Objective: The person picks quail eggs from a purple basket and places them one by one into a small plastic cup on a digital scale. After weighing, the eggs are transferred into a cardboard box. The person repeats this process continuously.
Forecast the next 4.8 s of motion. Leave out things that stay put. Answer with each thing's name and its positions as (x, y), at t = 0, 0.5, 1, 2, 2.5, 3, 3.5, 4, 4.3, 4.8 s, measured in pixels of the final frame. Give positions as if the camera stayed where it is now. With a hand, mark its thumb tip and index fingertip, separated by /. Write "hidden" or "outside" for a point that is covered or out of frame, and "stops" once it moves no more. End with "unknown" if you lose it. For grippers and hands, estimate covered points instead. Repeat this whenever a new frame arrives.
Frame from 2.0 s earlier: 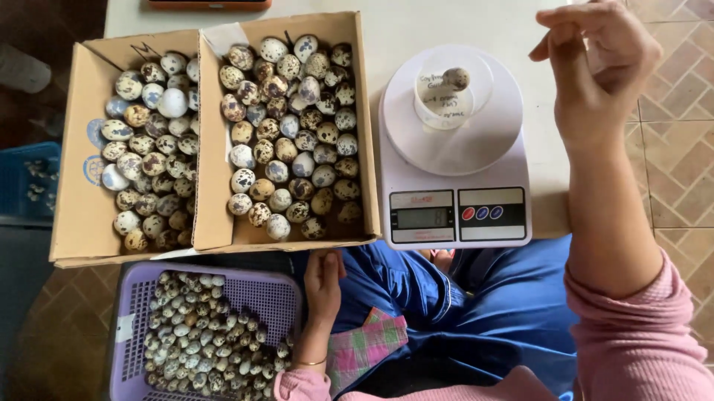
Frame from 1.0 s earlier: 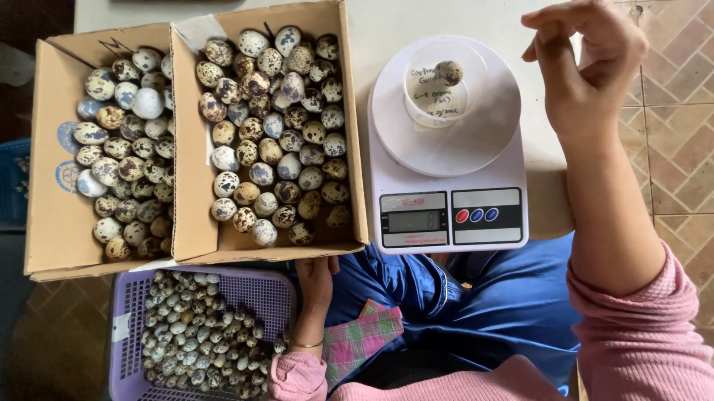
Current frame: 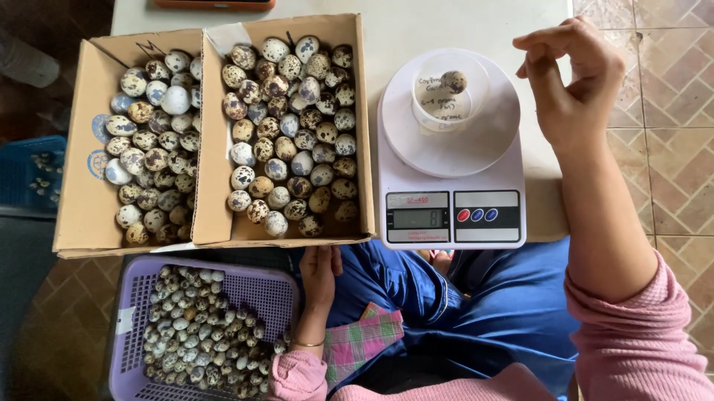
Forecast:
grey speckled quail egg: (454, 82) (454, 82) (454, 82) (447, 75) (438, 64) (175, 150) hidden hidden hidden hidden
brown speckled quail egg: hidden hidden hidden hidden hidden hidden hidden (309, 260) (336, 251) (421, 222)
left hand: (324, 243)/(337, 246) (323, 243)/(337, 248) (319, 243)/(334, 246) (317, 244)/(331, 246) (313, 244)/(327, 247) (317, 246)/(330, 246) (315, 246)/(331, 247) (302, 258)/(317, 248) (357, 326)/(359, 276) (369, 336)/(366, 277)
right hand: (535, 57)/(519, 48) (520, 58)/(513, 51) (453, 76)/(449, 63) (458, 84)/(437, 64) (438, 76)/(449, 54) (181, 143)/(155, 139) (160, 166)/(146, 174) (137, 190)/(125, 185) (354, 342)/(334, 315) (432, 240)/(412, 224)

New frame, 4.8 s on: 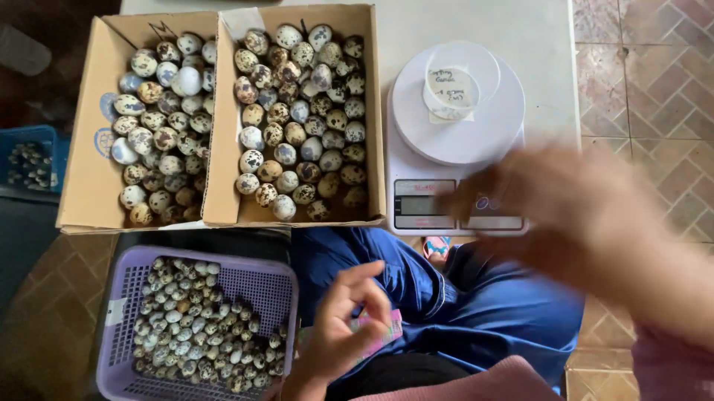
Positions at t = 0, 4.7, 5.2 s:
brown speckled quail egg: (448, 204) (443, 66) (443, 66)
left hand: (385, 323)/(380, 265) (246, 290)/(237, 286) (246, 290)/(236, 287)

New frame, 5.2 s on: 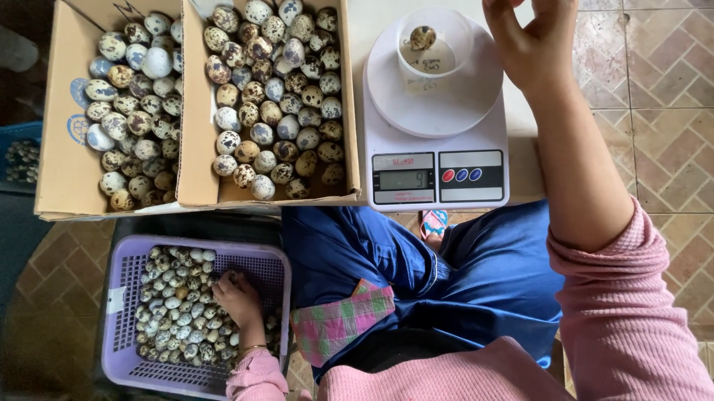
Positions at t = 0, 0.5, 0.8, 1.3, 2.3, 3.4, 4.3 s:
brown speckled quail egg: (422, 38) (422, 38) (422, 38) (442, 29) (433, 1) hidden hidden
grey-green speckled quail egg: hidden hidden hidden (264, 263) (270, 255) (293, 271) (449, 177)
left hand: (240, 276)/(230, 273) (242, 277)/(231, 272) (224, 278)/(218, 276) (245, 263)/(251, 246) (261, 268)/(271, 250) (282, 283)/(294, 261) (351, 255)/(373, 266)

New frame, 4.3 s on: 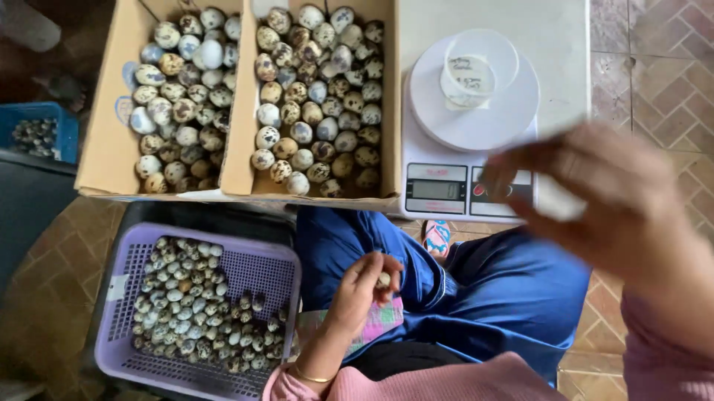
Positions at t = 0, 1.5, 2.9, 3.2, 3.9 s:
grey-green speckled quail egg: (496, 184) (468, 61) stops
dark-blotched tan quail egg: (383, 281) (364, 236) stops
left hand: (377, 255)/(397, 268) (357, 241)/(370, 232) (355, 237)/(366, 225) stops

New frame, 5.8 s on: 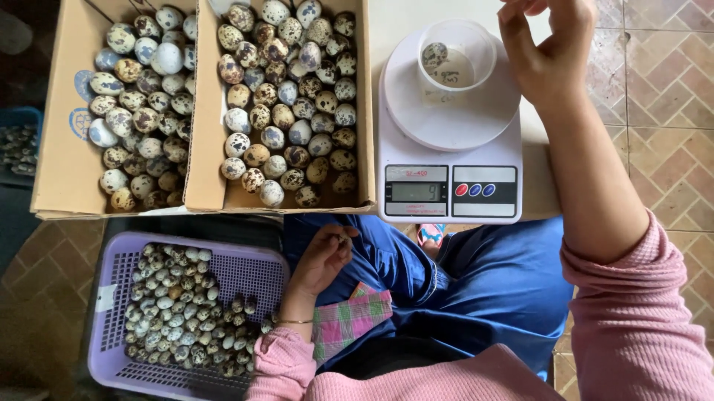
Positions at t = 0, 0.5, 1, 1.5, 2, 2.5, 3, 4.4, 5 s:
dark-blotched tan quail egg: (341, 241) (342, 244) (342, 243) (342, 243) (342, 243) (345, 238) (351, 234) (372, 225) hidden
left hand: (334, 242)/(341, 229) (333, 241)/(343, 228) (332, 241)/(348, 228) (334, 241)/(344, 230) (333, 239)/(347, 227) (330, 241)/(341, 227) (329, 244)/(340, 229) (330, 249)/(341, 227) (330, 319)/(329, 260)
right hand: (511, 17)/(512, 13) (520, 18)/(517, 5) (520, 20)/(518, 4) (525, 16)/(523, 2) (514, 14)/(518, 11) (472, 31)/(478, 24) (432, 57)/(460, 42) (154, 143)/(131, 113) (336, 330)/(312, 312)

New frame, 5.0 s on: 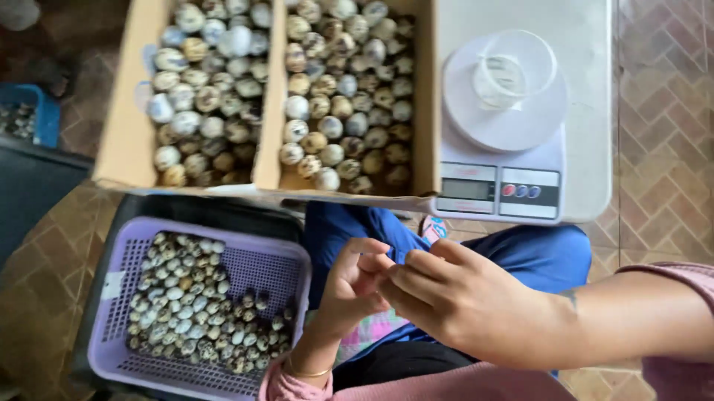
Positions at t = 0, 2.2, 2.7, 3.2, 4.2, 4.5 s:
left hand: (387, 305)/(382, 248) (266, 309)/(250, 304) (263, 312)/(251, 303) (262, 308)/(251, 297) (253, 299)/(243, 286) (255, 293)/(246, 284)

